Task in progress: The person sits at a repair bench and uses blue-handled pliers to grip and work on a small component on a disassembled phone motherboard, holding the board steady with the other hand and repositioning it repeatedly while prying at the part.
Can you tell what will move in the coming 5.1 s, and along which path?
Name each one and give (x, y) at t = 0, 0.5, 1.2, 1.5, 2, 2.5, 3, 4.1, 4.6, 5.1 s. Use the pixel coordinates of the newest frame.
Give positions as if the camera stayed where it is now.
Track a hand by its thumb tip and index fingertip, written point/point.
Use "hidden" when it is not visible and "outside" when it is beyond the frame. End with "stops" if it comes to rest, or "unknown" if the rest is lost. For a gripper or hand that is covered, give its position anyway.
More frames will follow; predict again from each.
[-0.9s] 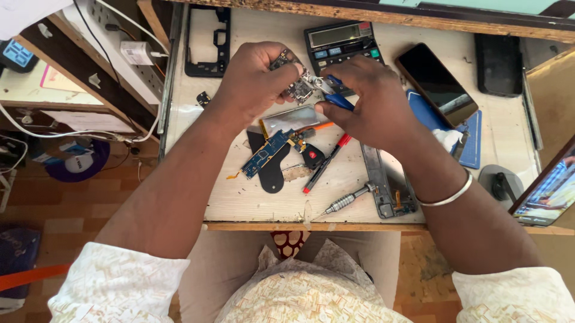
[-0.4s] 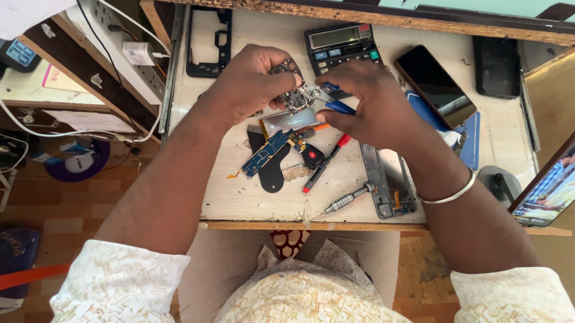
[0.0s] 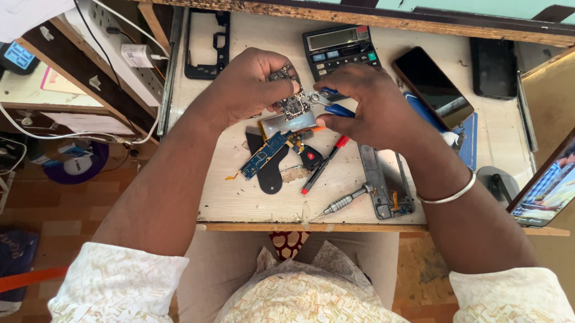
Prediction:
phone motherboard with metal shields: (289, 94) (291, 97) (291, 96) (288, 82) (292, 76) (296, 79) (299, 74) (303, 68) (304, 77) (306, 80)
blue-handled pliers: (329, 102) (331, 106) (331, 105) (331, 96) (327, 90) (329, 91) (332, 87) stops
left hand: (296, 89)/(298, 91) (298, 92)/(296, 96) (299, 90)/(298, 94) (296, 75)/(294, 80) (299, 68)/(295, 76) (302, 71)/(298, 79) (303, 65)/(300, 74) (306, 59)/(303, 68) (304, 77)/(307, 65) (306, 82)/(312, 70)
right hand: (320, 126)/(319, 89) (321, 131)/(314, 97) (320, 128)/(314, 100) (319, 116)/(325, 92) (316, 110)/(325, 76) (319, 106)/(326, 76) (318, 101)/(328, 81) (316, 94)/(328, 84) (327, 104)/(338, 77) (334, 100)/(342, 78)

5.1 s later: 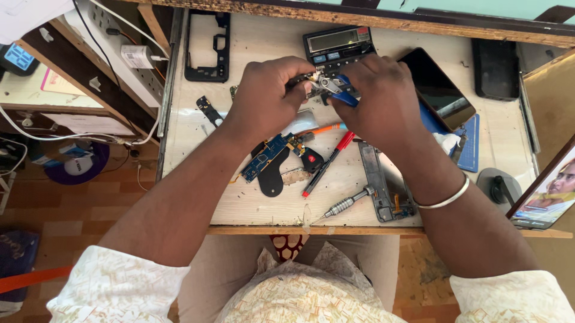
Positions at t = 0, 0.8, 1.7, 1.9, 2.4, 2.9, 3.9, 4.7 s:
phone motherboard with metal shields: (307, 83) (305, 78) (302, 82) (304, 81) (305, 80) (297, 66) (304, 69) (310, 69)
blue-handled pliers: (337, 90) (335, 86) (330, 87) (332, 87) (334, 86) (345, 77) (336, 83) (340, 82)
left hand: (307, 85)/(313, 73) (308, 75)/(314, 69) (305, 76)/(312, 72) (305, 77)/(312, 70) (308, 75)/(315, 70) (293, 63)/(296, 59) (304, 74)/(302, 66) (315, 83)/(308, 70)
right hand: (335, 102)/(344, 81) (337, 100)/(340, 83) (335, 100)/(339, 77) (333, 101)/(338, 80) (329, 98)/(336, 86) (340, 92)/(352, 66) (327, 96)/(341, 77) (331, 95)/(344, 79)

